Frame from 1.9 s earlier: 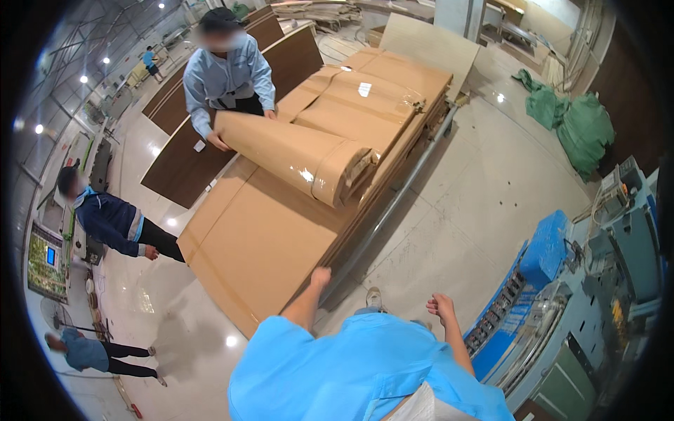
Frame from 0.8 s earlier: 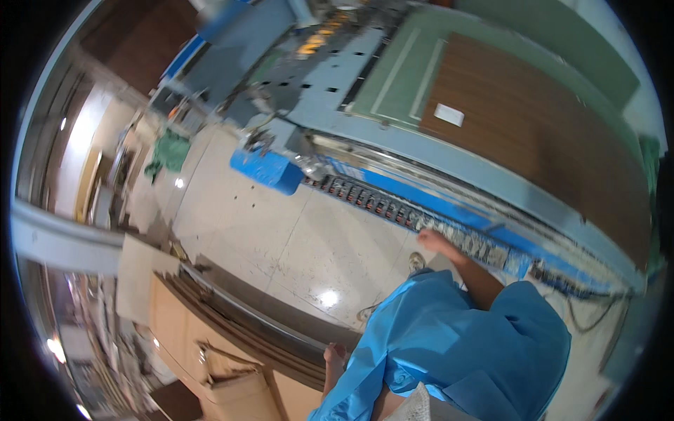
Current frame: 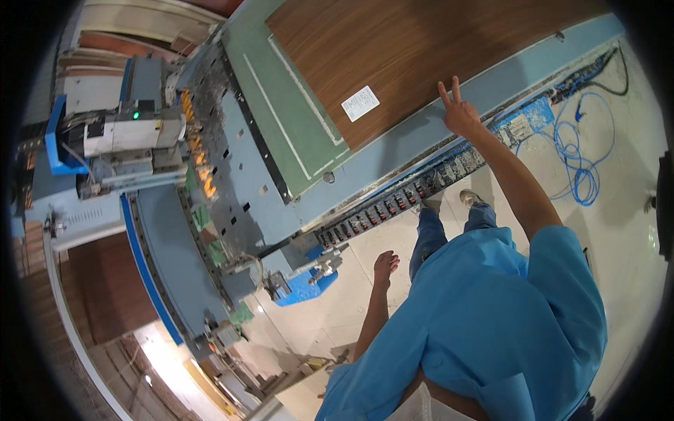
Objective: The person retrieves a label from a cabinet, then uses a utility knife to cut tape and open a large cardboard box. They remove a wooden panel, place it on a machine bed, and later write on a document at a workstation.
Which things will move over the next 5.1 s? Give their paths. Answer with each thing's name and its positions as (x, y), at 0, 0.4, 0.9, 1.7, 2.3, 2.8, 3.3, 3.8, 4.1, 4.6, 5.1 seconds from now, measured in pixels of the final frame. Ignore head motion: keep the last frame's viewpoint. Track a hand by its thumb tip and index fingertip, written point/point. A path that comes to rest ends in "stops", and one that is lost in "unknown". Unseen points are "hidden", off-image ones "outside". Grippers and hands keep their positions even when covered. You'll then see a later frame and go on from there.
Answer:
left hand: (389, 253)/(392, 253) (383, 243)/(385, 245) (380, 233)/(383, 235) (417, 118)/(415, 112) (445, 87)/(425, 67) (459, 166)/(452, 159) (452, 172)/(453, 178) (448, 207)/(448, 208) (396, 194)/(397, 195) (364, 141)/(355, 121) (366, 142)/(354, 122)
right hand: (452, 116)/(442, 83) (453, 117)/(447, 85) (448, 120)/(447, 90) (501, 243)/(499, 247) (549, 250)/(543, 250) (529, 222)/(525, 223) (533, 232)/(528, 235) (533, 227)/(530, 228) (499, 226)/(496, 226) (490, 248)/(488, 247) (478, 254)/(476, 253)

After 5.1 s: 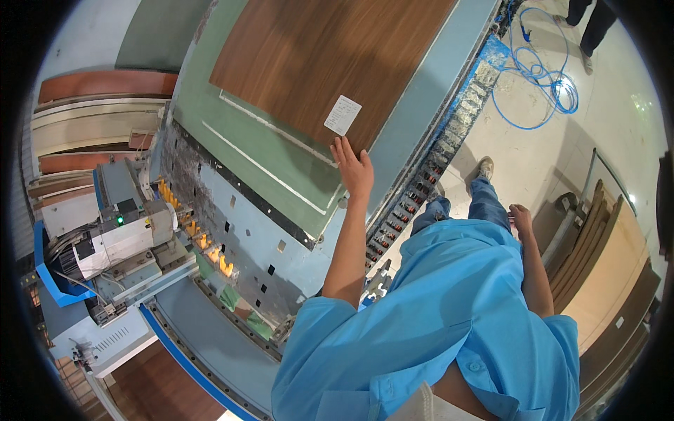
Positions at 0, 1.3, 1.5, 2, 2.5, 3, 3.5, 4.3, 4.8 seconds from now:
left hand: (363, 152)/(343, 138) (359, 156)/(338, 145) (381, 160)/(364, 155) (540, 117)/(533, 116) (612, 85)/(607, 86) (628, 73)/(626, 74) unknown
right hand: (511, 207)/(508, 207) (521, 208)/(518, 210) (542, 205)/(538, 206) (616, 205)/(618, 215) (589, 214)/(587, 221) unknown

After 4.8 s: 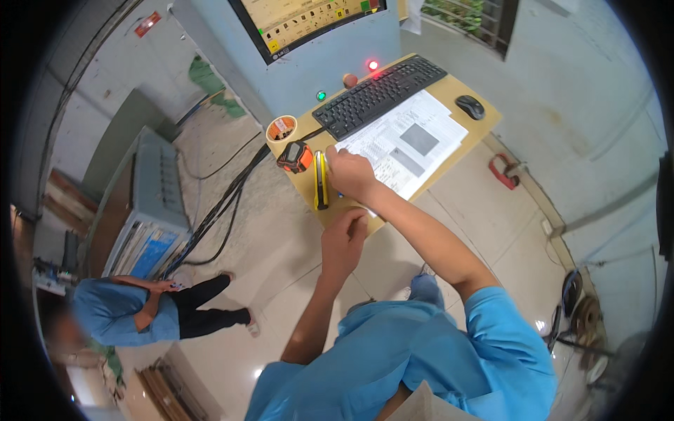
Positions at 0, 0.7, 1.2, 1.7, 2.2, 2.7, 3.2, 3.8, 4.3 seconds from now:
blank white paper sheet: hidden (409, 187) (389, 203) (408, 265) (420, 152) (425, 153) stops
blue and white pen: (379, 145) (379, 145) (379, 145) (403, 121) (502, 96) (433, 135) (403, 148) stops
left hand: (362, 221)/(362, 212) (380, 172)/(382, 178) (353, 227)/(356, 238) (324, 317)/(332, 313) (366, 178)/(373, 183) (389, 167)/(363, 161) (387, 168)/(377, 157) stops
right hand: (335, 169)/(337, 159) (412, 142)/(400, 126) (399, 143)/(393, 122) (410, 114)/(408, 97) (492, 71)/(479, 67) (413, 130)/(411, 129) (387, 148)/(386, 146) stops

